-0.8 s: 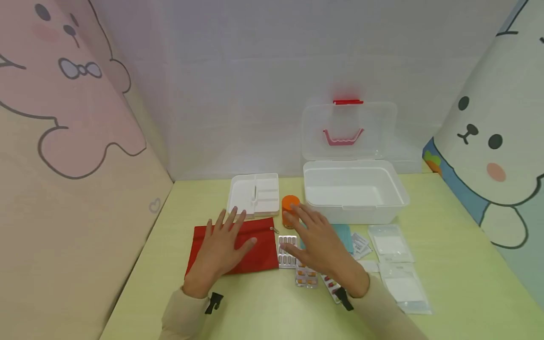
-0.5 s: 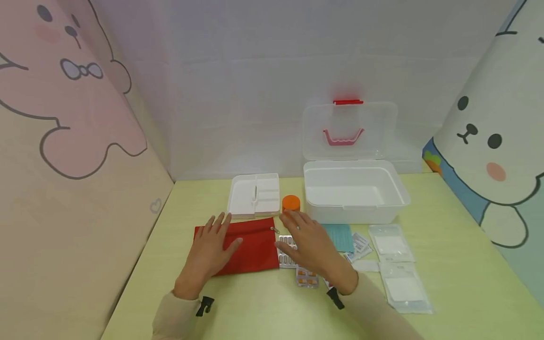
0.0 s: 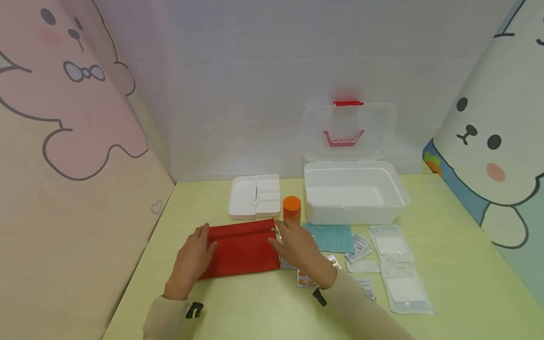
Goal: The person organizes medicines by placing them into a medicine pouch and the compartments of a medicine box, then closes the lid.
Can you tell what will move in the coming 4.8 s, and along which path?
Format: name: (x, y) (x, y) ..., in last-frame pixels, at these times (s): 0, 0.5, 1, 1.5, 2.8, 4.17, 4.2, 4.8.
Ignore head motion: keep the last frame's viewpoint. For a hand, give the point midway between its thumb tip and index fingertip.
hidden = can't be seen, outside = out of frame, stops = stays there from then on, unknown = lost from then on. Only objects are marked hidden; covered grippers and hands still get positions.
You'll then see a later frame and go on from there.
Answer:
red zippered pouch: (241, 248) (238, 250) (237, 249) (235, 250) (242, 225) (295, 198) (296, 198) (313, 192)
left hand: (210, 234) (197, 244) (195, 250) (190, 250) (189, 226) (238, 200) (239, 201) (253, 197)
right hand: (271, 231) (272, 243) (272, 247) (272, 243) (288, 218) (349, 192) (350, 192) (369, 183)

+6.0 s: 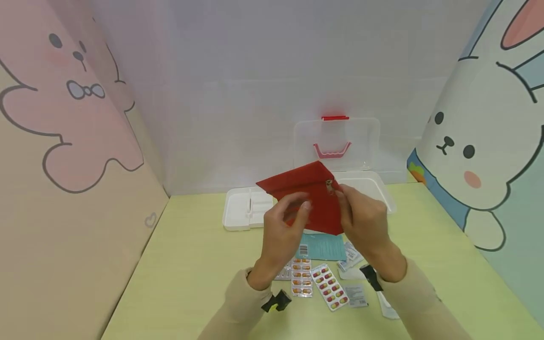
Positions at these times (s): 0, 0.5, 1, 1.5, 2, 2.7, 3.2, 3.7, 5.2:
red zippered pouch: (310, 194) (304, 193) (296, 196) (299, 196) (309, 204) (312, 208) stops
left hand: (309, 203) (321, 198) (318, 199) (319, 200) (314, 202) (316, 205) (316, 204) (306, 204) (277, 206)
right hand: (333, 192) (325, 199) (320, 204) (322, 204) (321, 204) (320, 204) (327, 204) (331, 203) (342, 200)

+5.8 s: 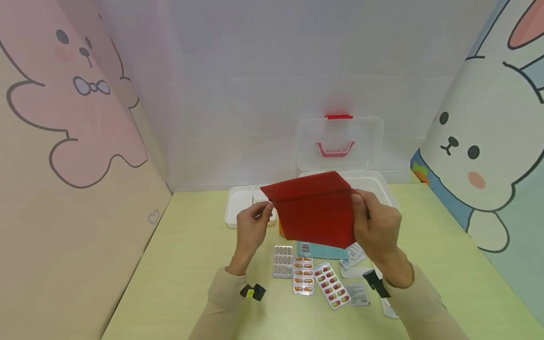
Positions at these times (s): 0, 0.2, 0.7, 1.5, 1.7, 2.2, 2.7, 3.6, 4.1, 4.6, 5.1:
red zippered pouch: (314, 209) (315, 209) (316, 208) (321, 205) (325, 208) (322, 227) (324, 241) (319, 233) (311, 213) (310, 204) (304, 205)
left hand: (272, 206) (269, 208) (268, 210) (261, 201) (266, 201) (288, 215) (301, 233) (306, 230) (303, 214) (306, 207) (302, 207)
right hand: (349, 197) (350, 197) (351, 197) (356, 183) (357, 181) (347, 189) (340, 199) (339, 185) (327, 192) (306, 204) (308, 204)

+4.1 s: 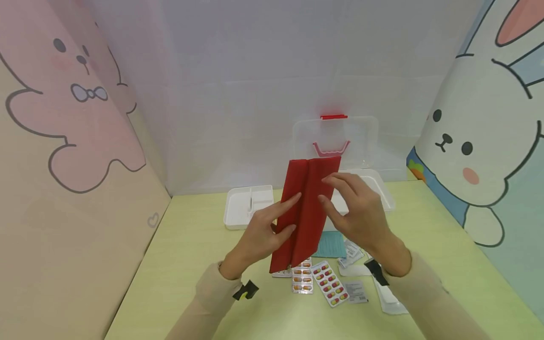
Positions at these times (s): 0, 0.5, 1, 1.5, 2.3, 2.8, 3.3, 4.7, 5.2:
red zippered pouch: (305, 212) (305, 202) (299, 204) (299, 203) (298, 210) (293, 211) (292, 214) (251, 223) (250, 232)
left hand: (298, 213) (301, 206) (297, 206) (297, 205) (282, 206) (271, 208) (276, 208) (241, 213) (239, 221)
right hand: (320, 190) (301, 202) (302, 202) (298, 206) (311, 202) (313, 202) (307, 205) (296, 231) (296, 261)

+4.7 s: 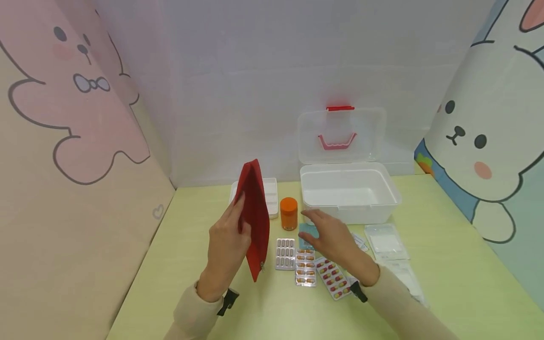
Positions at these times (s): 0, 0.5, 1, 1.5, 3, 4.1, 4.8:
red zippered pouch: (254, 216) (254, 226) (254, 228) (255, 228) (257, 231) stops
blister pack of orange capsules: (306, 268) (306, 268) (306, 268) (306, 268) (304, 269) (303, 273) (307, 254)
left hand: (244, 207) (243, 214) (244, 217) (245, 217) (246, 218) stops
right hand: (300, 225) (300, 254) (305, 264) (307, 264) (304, 265) (302, 267) (302, 244)

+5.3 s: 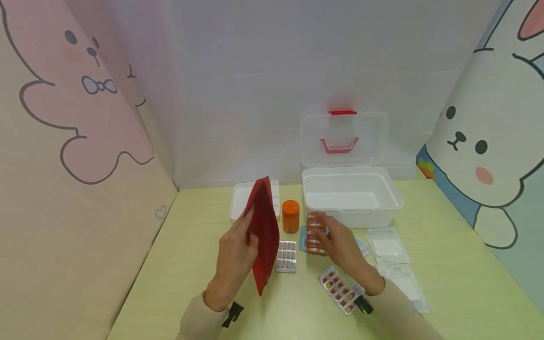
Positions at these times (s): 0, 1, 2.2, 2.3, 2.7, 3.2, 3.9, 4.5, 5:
red zippered pouch: (264, 232) (282, 221) (297, 211) (297, 210) (296, 210) (292, 213) (286, 219) (265, 224) (258, 228)
blister pack of orange capsules: (316, 234) (306, 214) hidden hidden hidden hidden (285, 236) (263, 238) (255, 240)
left hand: (254, 219) (273, 209) (289, 210) (289, 210) (289, 212) (284, 214) (276, 213) (252, 212) (244, 216)
right hand: (314, 223) (307, 205) (296, 213) (295, 214) (289, 219) (285, 228) (286, 215) (294, 219) (287, 245)

